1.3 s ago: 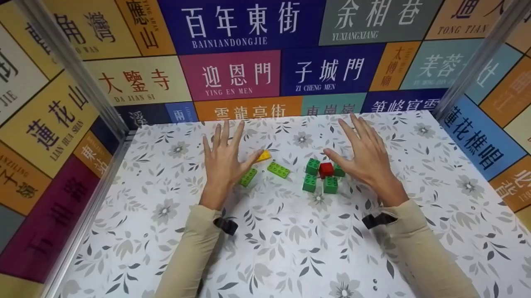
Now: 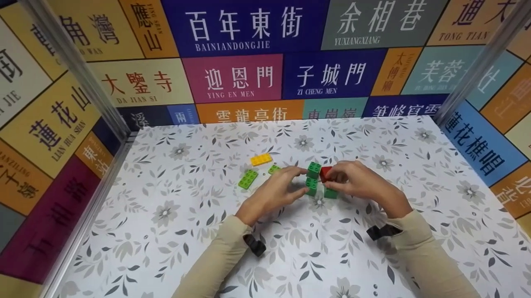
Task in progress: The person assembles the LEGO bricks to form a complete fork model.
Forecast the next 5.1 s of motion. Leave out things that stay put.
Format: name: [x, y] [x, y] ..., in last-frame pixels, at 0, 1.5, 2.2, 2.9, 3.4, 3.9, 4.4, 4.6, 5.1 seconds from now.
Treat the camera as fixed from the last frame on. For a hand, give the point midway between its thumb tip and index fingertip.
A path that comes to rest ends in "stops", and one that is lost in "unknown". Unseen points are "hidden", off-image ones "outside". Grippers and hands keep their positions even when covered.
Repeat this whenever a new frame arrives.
dark green square brick: [330, 191] [324, 180] [314, 179] [310, 184] stops
left hand: [314, 177] [311, 186] [309, 187] stops
right hand: [330, 180] [326, 176] [317, 175] [313, 180] stops

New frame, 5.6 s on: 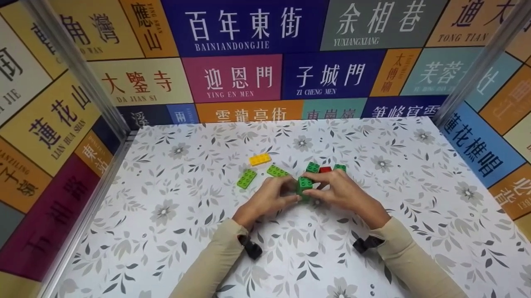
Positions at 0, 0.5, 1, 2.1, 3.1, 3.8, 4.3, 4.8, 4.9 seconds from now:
dark green square brick: [304, 194] [305, 194] [305, 195] [290, 167] stops
dark green square brick: [305, 185] [305, 184] [305, 185] [293, 155] [289, 153] stops
lime green flat plate: [246, 179] [246, 179] [246, 179] [246, 177] [246, 177] [246, 177] [250, 180] [260, 182] [264, 182]
lime green flat plate: [277, 172] [277, 172] [277, 172] [277, 172] [277, 172] [279, 175] [279, 183] [283, 185] [286, 186]
left hand: [307, 189] [308, 189] [308, 190] [256, 172] [255, 174] [255, 174] [259, 176] [268, 178] [270, 180]
right hand: [308, 180] [307, 181] [310, 184] [297, 151] [291, 159] [285, 176] [285, 179] [290, 182] [293, 184]

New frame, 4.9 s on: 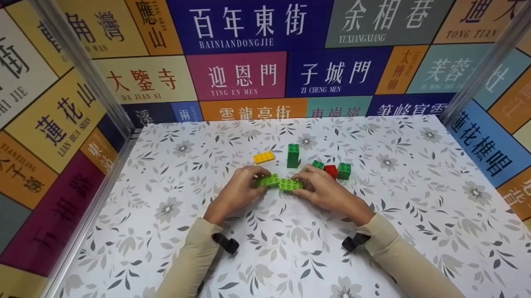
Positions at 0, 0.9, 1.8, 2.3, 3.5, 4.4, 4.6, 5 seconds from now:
dark green square brick: [344, 171] [344, 171] [344, 171] [344, 171] [343, 157] [316, 179] [315, 183] [312, 187]
lime green flat plate: [268, 180] [281, 192] stops
lime green flat plate: [290, 185] [304, 192] stops
left hand: [274, 178] [285, 189] stops
right hand: [297, 182] [310, 190] [317, 180] [347, 163] [349, 153] [323, 175] [320, 178] [318, 183]

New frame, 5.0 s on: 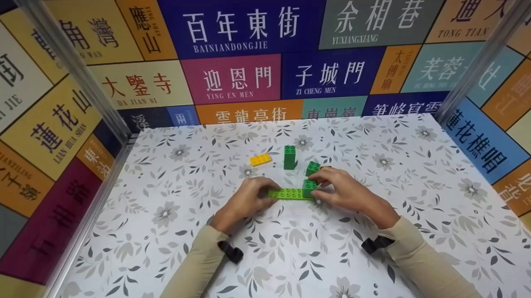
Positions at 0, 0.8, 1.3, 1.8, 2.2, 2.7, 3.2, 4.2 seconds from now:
right hand: [315, 184] [314, 187] [313, 187] [314, 188] [313, 186] [326, 168] [332, 167] [326, 163]

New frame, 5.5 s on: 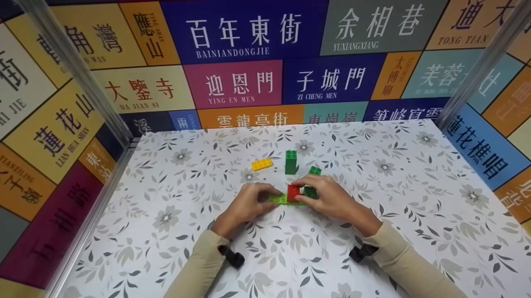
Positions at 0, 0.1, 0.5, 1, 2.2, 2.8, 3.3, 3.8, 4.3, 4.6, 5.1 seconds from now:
right hand: [298, 188] [298, 189] [298, 190] [297, 191] [296, 191] [300, 181] [319, 165] [320, 168] [320, 169] [320, 168] [319, 164]

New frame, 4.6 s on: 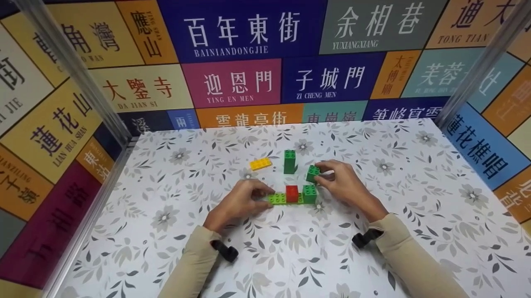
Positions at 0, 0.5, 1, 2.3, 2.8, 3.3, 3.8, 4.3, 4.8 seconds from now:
dark green square brick: [313, 173] [312, 169] [304, 170] [280, 200] stops
right hand: [319, 168] [318, 164] [311, 165] [287, 194] stops

